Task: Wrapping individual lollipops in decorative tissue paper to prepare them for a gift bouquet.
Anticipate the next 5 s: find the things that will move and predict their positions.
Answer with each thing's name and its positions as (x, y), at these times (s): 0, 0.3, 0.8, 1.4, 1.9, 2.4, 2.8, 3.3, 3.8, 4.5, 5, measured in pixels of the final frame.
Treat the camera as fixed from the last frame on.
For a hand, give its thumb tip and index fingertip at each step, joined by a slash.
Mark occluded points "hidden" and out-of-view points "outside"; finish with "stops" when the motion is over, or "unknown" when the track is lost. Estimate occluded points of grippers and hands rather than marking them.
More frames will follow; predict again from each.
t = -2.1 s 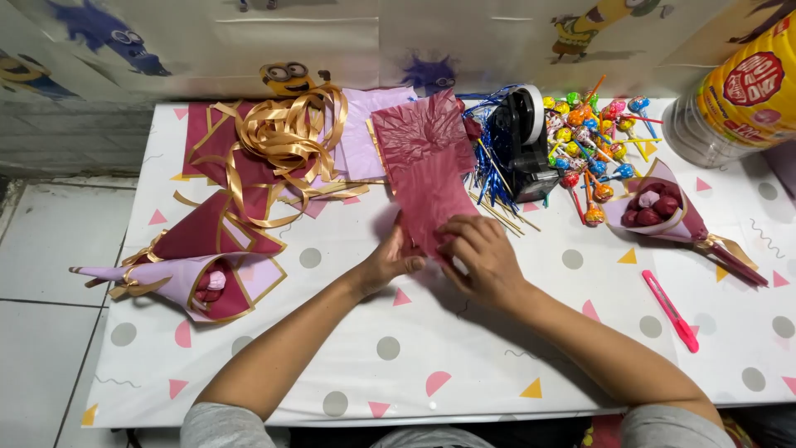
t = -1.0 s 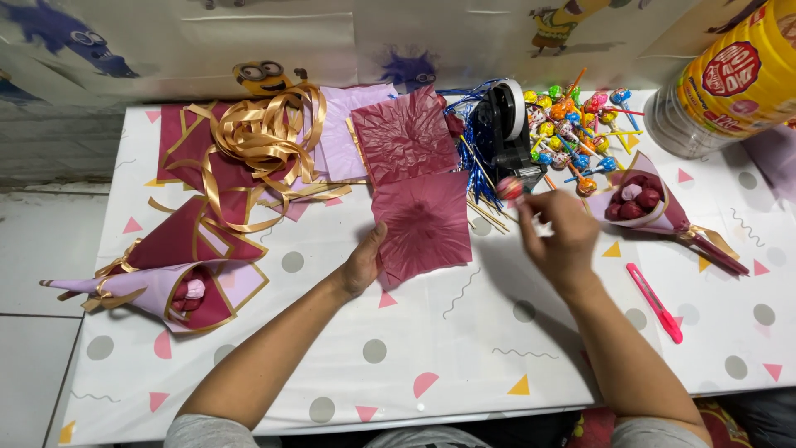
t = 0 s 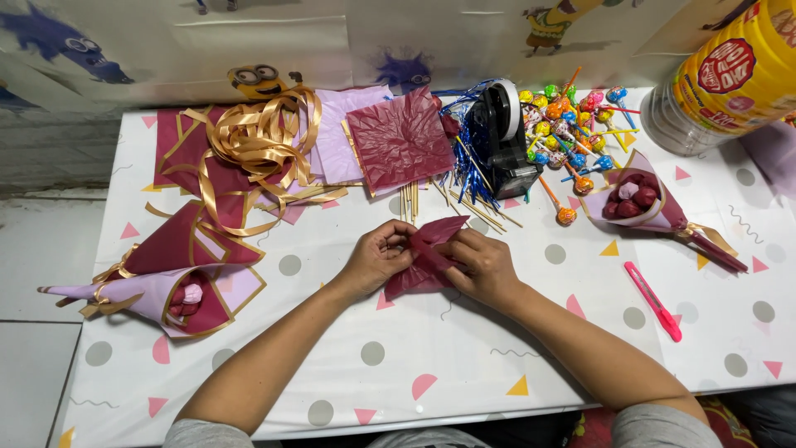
maroon tissue paper square: (425, 256) (424, 252) (426, 254) (425, 254) (425, 253) (425, 255) (446, 266) (577, 224) (573, 223) (556, 263) (561, 298)
orange lollipop with orange stick: (565, 215) (563, 228) (561, 246) (559, 265) (541, 286) stops
pile of colorful lollipops: (570, 132) (570, 132) (577, 119) (555, 190) (546, 202) (546, 202) (546, 202) (546, 202) (549, 166) (550, 198) (558, 200)
left hand: (419, 255)/(418, 232) (413, 248)/(412, 227) (417, 250)/(418, 230) (418, 250)/(418, 229) (418, 249)/(418, 229) (418, 250)/(418, 230) (433, 255)/(438, 235) (560, 220)/(559, 182) (556, 216)/(540, 175) (538, 251)/(550, 218) (538, 281)/(563, 257)
right hand: (436, 258)/(441, 256) (524, 183)/(523, 183) (538, 144)/(557, 134) (532, 206)/(544, 182) (550, 213)/(564, 204) (565, 173)/(574, 177) (564, 162)/(579, 149) (569, 115)/(591, 106) (541, 135)/(548, 125) (535, 146)/(542, 136) (574, 173)/(573, 166)

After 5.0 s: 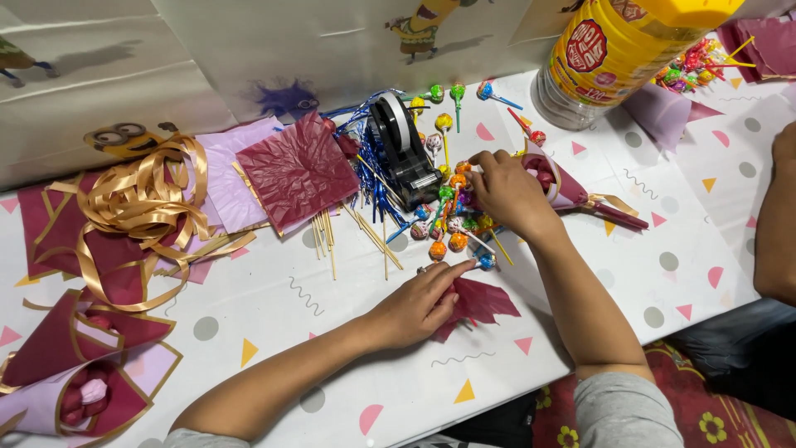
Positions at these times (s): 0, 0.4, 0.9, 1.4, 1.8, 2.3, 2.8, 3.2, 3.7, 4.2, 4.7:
maroon tissue paper square: (476, 305) (478, 326) (475, 289) (362, 254) (354, 260) (349, 270) (347, 271) (334, 261) (346, 267) (360, 277) (355, 272)
red lollipop with red stick: hidden hidden hidden (372, 263) (363, 269) (347, 278) (340, 280) (338, 273) hidden hidden hidden
orange lollipop with orange stick: (446, 306) (446, 306) (446, 306) (446, 306) (435, 272) (446, 273) (451, 264) (455, 257) stops
left hand: (452, 293)/(473, 262) (457, 314)/(481, 291) (456, 278)/(480, 252) (345, 250)/(354, 230) (337, 259)/(346, 240) (328, 270)/(341, 255) (323, 274)/(334, 255) (318, 265)/(321, 241) (340, 277)/(327, 245) (350, 292)/(331, 261) (346, 288)/(325, 251)
right hand: (473, 173)/(473, 165) (478, 193)/(474, 178) (482, 233)/(487, 218) (467, 268)/(473, 258) (444, 279)/(441, 265) (467, 265)/(463, 262) (449, 273)/(448, 262) (355, 282)/(352, 274) (366, 282)/(372, 279) (366, 293)/(378, 273) (375, 278)/(386, 257)

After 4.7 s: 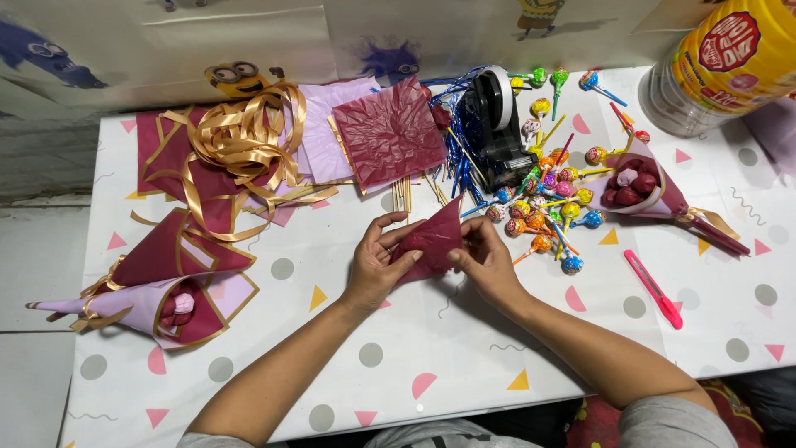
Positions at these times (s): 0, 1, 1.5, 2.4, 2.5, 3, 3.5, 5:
maroon tissue paper square: (432, 243) (442, 257) (429, 262) (436, 256) (434, 256) (424, 256) (420, 250) (431, 242)
left hand: (423, 257)/(407, 217) (429, 263)/(431, 237) (426, 256)/(424, 230) (429, 260)/(428, 230) (427, 257)/(428, 230) (419, 255)/(421, 231) (425, 257)/(416, 224) (434, 264)/(431, 248)
right hand: (450, 252)/(461, 234) (461, 243)/(481, 191) (452, 284)/(432, 253) (445, 250)/(452, 228) (439, 252)/(445, 232) (440, 261)/(442, 264) (439, 262)/(445, 258) (438, 254)/(446, 235)

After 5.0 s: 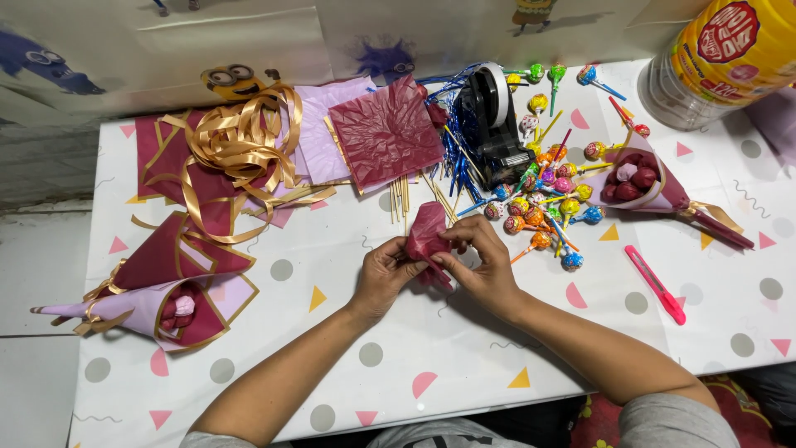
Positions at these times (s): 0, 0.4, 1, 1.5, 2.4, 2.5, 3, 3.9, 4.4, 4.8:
left hand: (431, 263)/(428, 248) (425, 254)/(422, 237) (427, 260)/(423, 243) (425, 257)/(413, 247) (431, 259)/(428, 239) (430, 259)/(427, 240) (427, 251)/(425, 224) (415, 250)/(415, 233) (415, 249)/(418, 226) (414, 248)/(419, 227)
right hand: (435, 253)/(443, 234) (435, 256)/(431, 247) (436, 257)/(434, 252) (426, 266)/(426, 254) (441, 254)/(454, 236) (432, 266)/(445, 241) (438, 256)/(441, 234) (427, 257)/(424, 253) (434, 256)/(428, 244) (447, 244)/(467, 227)

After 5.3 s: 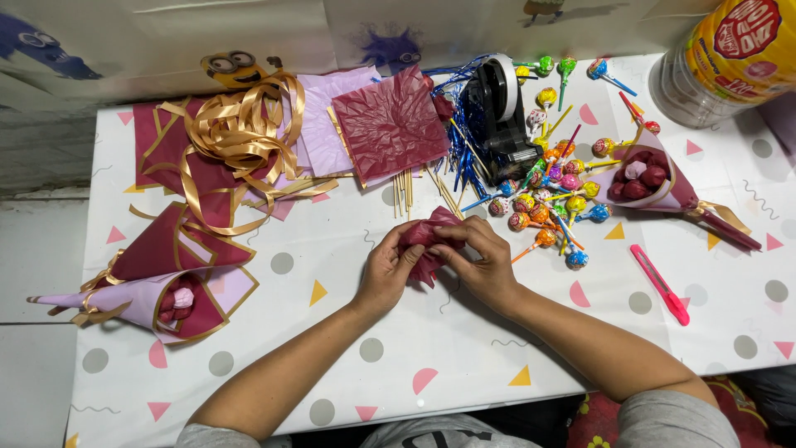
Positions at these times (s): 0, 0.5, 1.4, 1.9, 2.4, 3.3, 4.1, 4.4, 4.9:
maroon tissue paper square: (429, 240) (429, 233) (423, 242) (426, 240) (424, 246) (416, 245) (421, 243) (421, 251) (405, 244)
left hand: (419, 242)/(421, 219) (416, 240)/(416, 214) (418, 245)/(418, 220) (417, 245)/(419, 220) (410, 243)/(417, 224) (421, 247)/(423, 223) (419, 247)/(426, 231) (424, 255)/(433, 238) (413, 247)/(425, 228)
right hand: (432, 247)/(436, 229) (439, 240)/(448, 240) (428, 255)/(427, 251) (447, 244)/(450, 227) (442, 239)/(436, 230) (441, 263)/(424, 253) (448, 234)/(454, 255) (433, 258)/(442, 244) (424, 267)/(415, 253)

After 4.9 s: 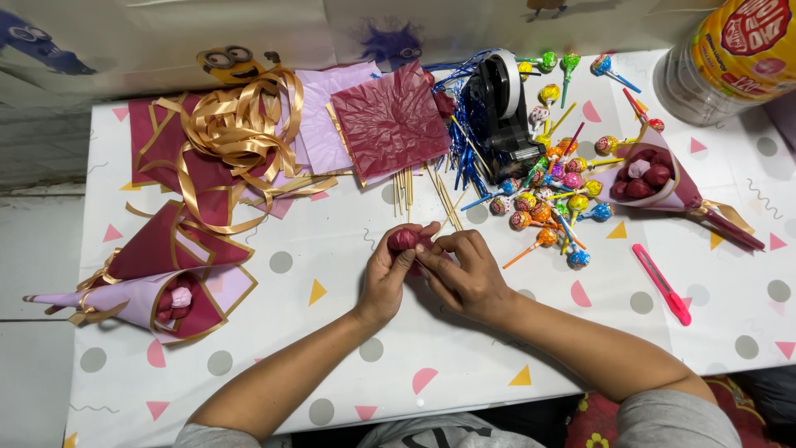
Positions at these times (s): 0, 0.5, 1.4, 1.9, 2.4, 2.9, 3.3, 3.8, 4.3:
maroon tissue paper square: (405, 243) (409, 242) (428, 258) (426, 257) (439, 252) (443, 257) (445, 261) (439, 249) (435, 255)
left hand: (414, 246)/(425, 226) (409, 245)/(415, 224) (432, 264)/(418, 252) (434, 264)/(421, 247) (434, 260)/(421, 235) (416, 252)/(420, 248) (466, 298)/(442, 247) (433, 263)/(425, 266) (427, 250)/(425, 253)
right hand: (424, 266)/(415, 252) (437, 259)/(422, 247) (444, 259)/(447, 235) (443, 263)/(442, 239) (447, 253)/(454, 227) (448, 250)/(455, 224) (443, 252)/(454, 225) (437, 252)/(458, 233) (439, 259)/(446, 235)

